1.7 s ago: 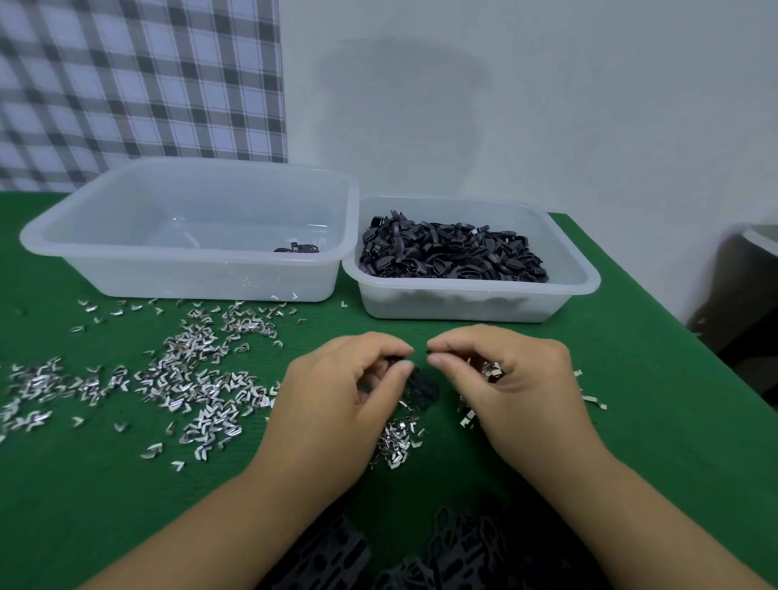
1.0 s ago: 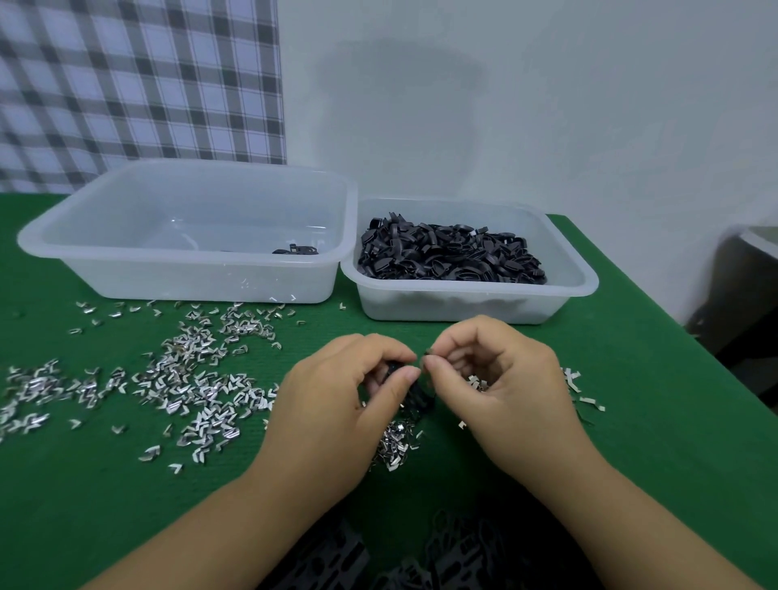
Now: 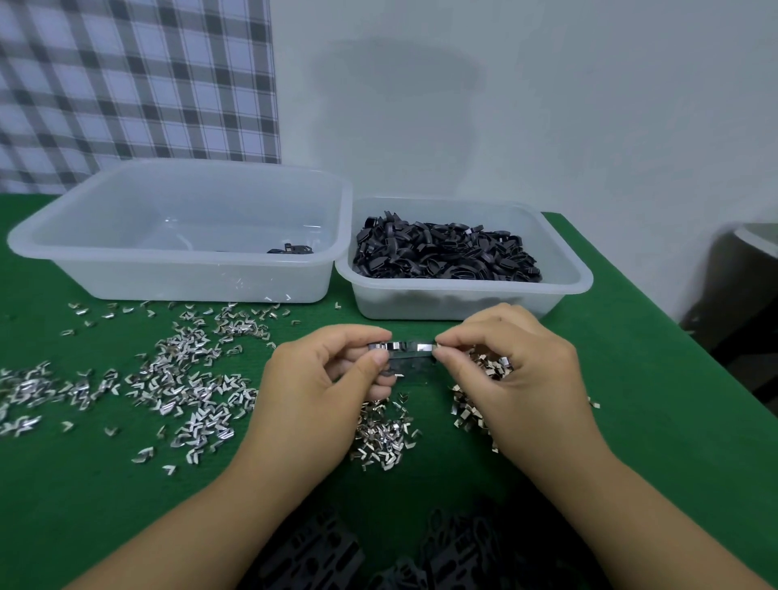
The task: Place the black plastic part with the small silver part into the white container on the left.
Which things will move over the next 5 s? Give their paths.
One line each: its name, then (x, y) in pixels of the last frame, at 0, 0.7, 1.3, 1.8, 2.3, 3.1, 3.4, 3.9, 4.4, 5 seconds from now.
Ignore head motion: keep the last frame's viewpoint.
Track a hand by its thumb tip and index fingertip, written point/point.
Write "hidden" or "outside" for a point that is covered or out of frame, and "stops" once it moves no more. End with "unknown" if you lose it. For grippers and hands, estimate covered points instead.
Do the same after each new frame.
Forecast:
black perforated plastic frame: (404, 358) (403, 365) (396, 351) (380, 337) (383, 340) (400, 360) (402, 361) (415, 364) (408, 366) (383, 339)
flat silver metal clip: (425, 348) (416, 355) (407, 346) hidden hidden hidden hidden hidden hidden hidden
left hand: (383, 354)/(395, 337) (388, 360)/(407, 346) (383, 357)/(398, 334) (365, 342)/(372, 323) (367, 346)/(371, 326) (395, 367)/(393, 357) (399, 370)/(398, 361) (398, 374)/(407, 363) (395, 373)/(405, 358) (363, 345)/(364, 341)
right hand: (435, 349)/(436, 343) (418, 362)/(419, 354) (411, 350)/(411, 348) (395, 394)/(389, 386) (404, 392)/(406, 385) (413, 355)/(414, 353) (410, 356)/(413, 354) (403, 365)/(404, 343) (400, 364)/(395, 354) (393, 393)/(398, 388)

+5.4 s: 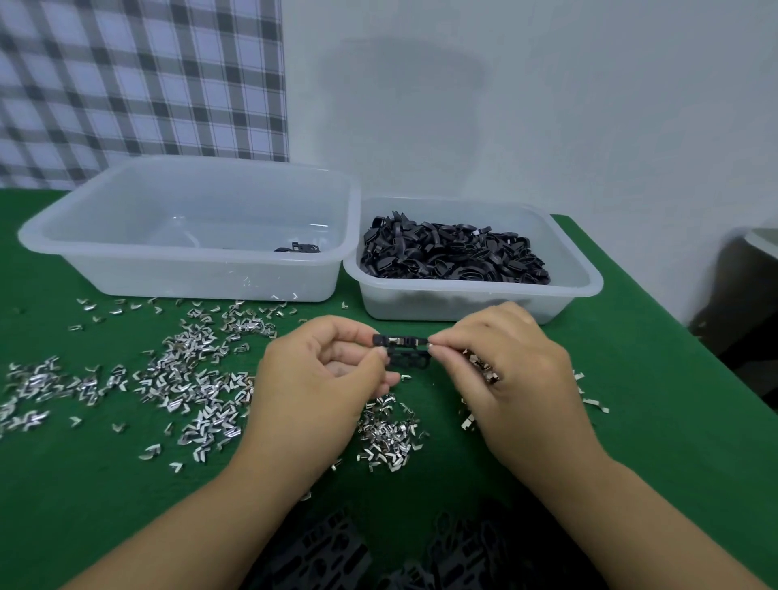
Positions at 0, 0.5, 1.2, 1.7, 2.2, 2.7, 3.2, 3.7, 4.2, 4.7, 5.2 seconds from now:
black perforated plastic frame: (401, 350) (410, 360) (413, 362) (415, 362) (419, 365) (414, 373) (413, 371) (401, 354) stops
small curved black plastic piece: hidden hidden hidden hidden hidden hidden hidden (442, 314) (436, 339) (427, 351) (423, 347)
left hand: (381, 352)/(383, 349) (398, 363)/(398, 354) (399, 366)/(403, 357) (401, 367)/(408, 358) (404, 373)/(420, 355) (402, 364)/(403, 364) (400, 364)/(401, 363) (380, 340)/(383, 338) (377, 338)/(381, 339) (380, 341)/(386, 343) (385, 346)/(389, 347)
right hand: (440, 343)/(437, 342) (430, 348)/(429, 347) (429, 356)/(431, 353) (429, 357)/(430, 355) (423, 366)/(414, 362) (436, 287)/(425, 279) (447, 265)/(448, 271) (443, 315)/(444, 308) (436, 348)/(431, 335) (427, 355)/(423, 344) (426, 345)/(417, 346)

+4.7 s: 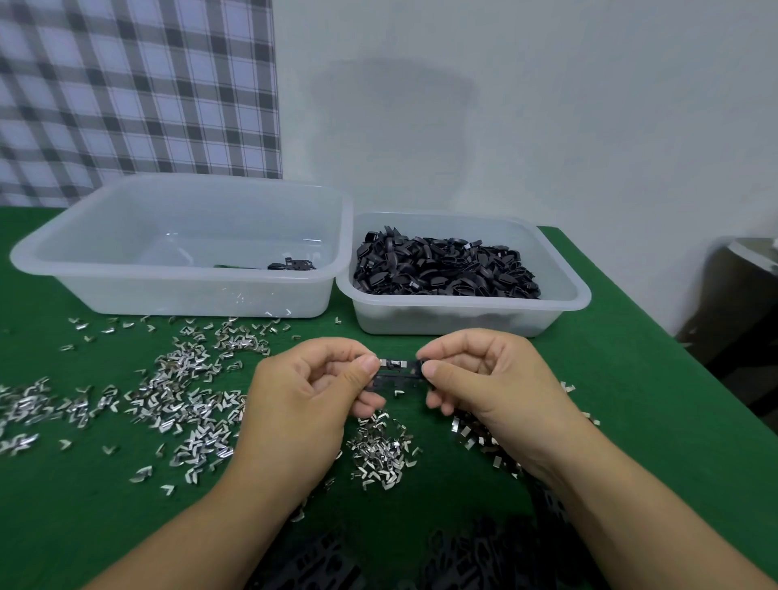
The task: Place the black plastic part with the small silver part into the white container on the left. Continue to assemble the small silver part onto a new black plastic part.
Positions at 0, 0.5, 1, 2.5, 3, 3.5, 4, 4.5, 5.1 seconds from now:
black perforated plastic frame: (396, 375) (399, 372) (282, 221) (268, 268) stops
black perforated plastic frame: hidden hidden hidden (427, 443) (422, 376) (419, 361) (407, 362) (409, 362) (417, 397)
left hand: (373, 358)/(378, 360) (378, 363)/(382, 364) (367, 354)/(387, 362) (436, 450)/(449, 415) (404, 388)/(411, 385) (381, 362)/(403, 327) (395, 368)/(400, 351) (393, 370)/(396, 352) (420, 381)/(429, 381)
right hand: (420, 371)/(415, 360) (418, 361)/(409, 363) (296, 189)/(296, 171) (467, 377)/(453, 382) (451, 375)/(440, 366) (448, 353)/(446, 335) (455, 406)/(440, 408) (447, 408)/(449, 416) (438, 393)/(437, 386)

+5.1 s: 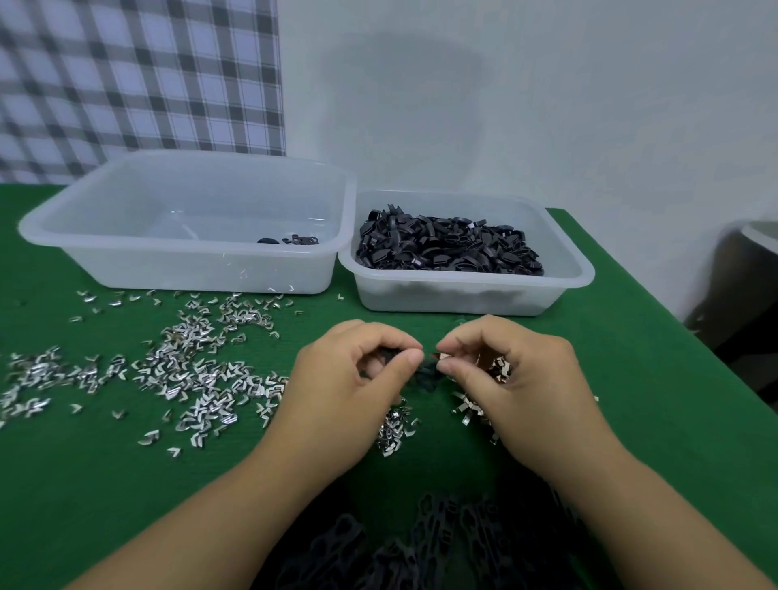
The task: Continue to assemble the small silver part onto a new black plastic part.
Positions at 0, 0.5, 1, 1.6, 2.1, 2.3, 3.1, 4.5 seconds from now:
black perforated plastic frame: (416, 369) (418, 371) (418, 353) (417, 356) (419, 355) (417, 353) (422, 355) (426, 351)
flat silver metal clip: (442, 356) (424, 349) stops
left hand: (419, 353)/(428, 353) (411, 345)/(423, 353) (414, 359)/(409, 346) (414, 359)/(413, 351) (416, 356)/(421, 350) (414, 352)/(417, 347) (418, 354)/(421, 355) (410, 356)/(415, 346)
right hand: (437, 365)/(435, 357) (437, 351)/(432, 349) (443, 345)/(440, 339) (436, 351)/(433, 343) (435, 347)/(429, 340) (438, 342)/(433, 335) (430, 343)/(429, 340) (441, 400)/(438, 403)

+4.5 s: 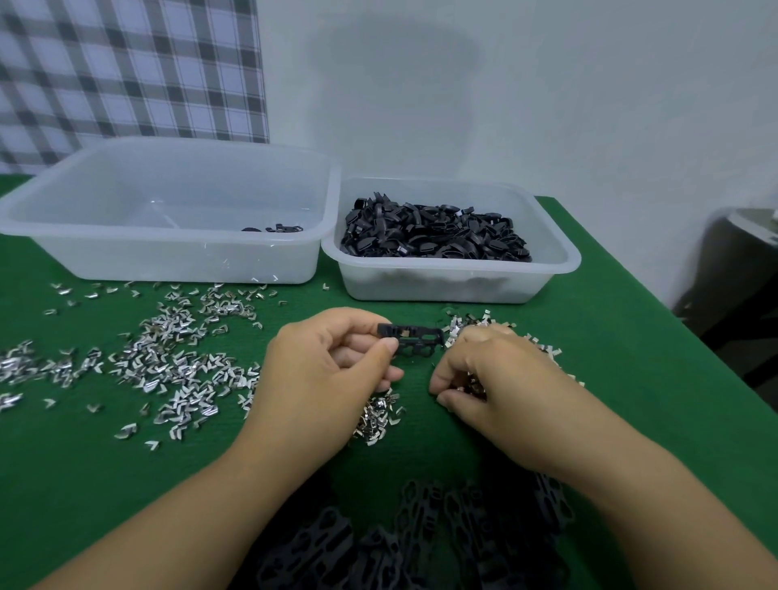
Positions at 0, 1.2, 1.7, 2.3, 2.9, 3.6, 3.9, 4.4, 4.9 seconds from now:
black perforated plastic frame: (410, 338) (401, 375) (402, 373) (401, 342) (401, 346) (401, 347) (400, 342) (386, 321) (378, 320)
flat silver metal clip: hidden hidden (410, 340) (418, 333) (417, 337) (417, 338) (415, 334) (402, 312) (392, 310)
left hand: (394, 344)/(398, 333) (399, 346)/(408, 347) (397, 339)/(404, 345) (386, 342)/(409, 322) (386, 345)/(412, 329) (386, 347)/(413, 332) (385, 338)/(393, 313) (368, 324)/(372, 310) (361, 322)/(363, 309)
right hand: (426, 388)/(423, 391) (412, 354)/(407, 345) (417, 345)/(420, 332) (435, 336)/(434, 331) (433, 338)/(434, 335) (427, 342)/(427, 337) (417, 341)/(420, 338) (408, 339)/(410, 322) (381, 402)/(382, 404)

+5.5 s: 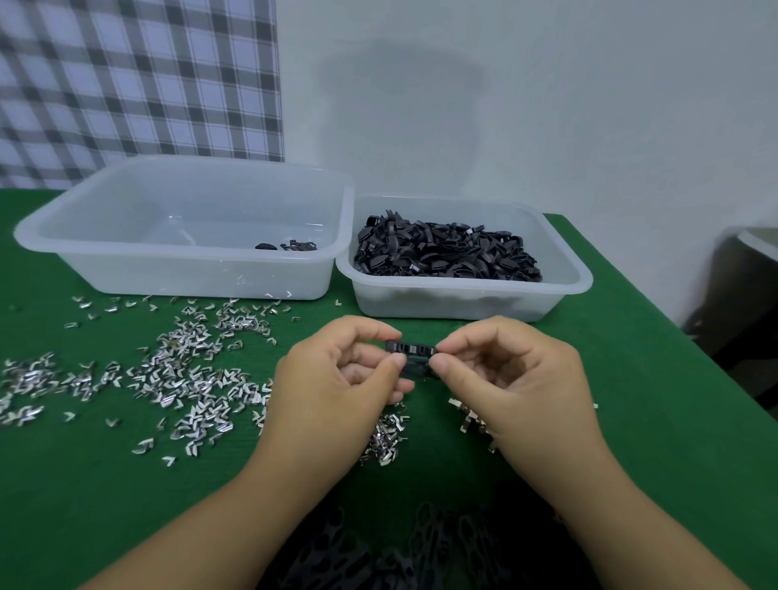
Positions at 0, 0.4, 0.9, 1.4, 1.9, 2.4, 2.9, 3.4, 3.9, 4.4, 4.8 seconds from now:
black perforated plastic frame: (411, 358) (418, 364) (418, 365) (421, 362) (422, 361) (417, 361) (422, 365) (390, 339) (389, 340) (396, 346) (410, 352)
small bent silver clip: hidden hidden (443, 343) (440, 344) (418, 353) hidden hidden hidden hidden hidden hidden
left hand: (402, 359)/(406, 340) (408, 365)/(408, 348) (409, 367)/(410, 345) (411, 366)/(405, 358) (413, 365)/(413, 357) (414, 373)/(418, 364) (405, 363)/(404, 344) (366, 340)/(360, 327) (363, 340)/(361, 331) (372, 346)/(387, 325) (388, 355)/(403, 336)
right hand: (426, 365)/(433, 354) (435, 354)/(438, 350) (435, 354)/(438, 338) (448, 341)/(437, 334) (421, 356)/(421, 350) (428, 350)/(429, 354) (415, 367)/(401, 355) (410, 384)/(413, 374) (384, 416)/(393, 419) (418, 388)/(403, 375) (445, 354)/(444, 345)

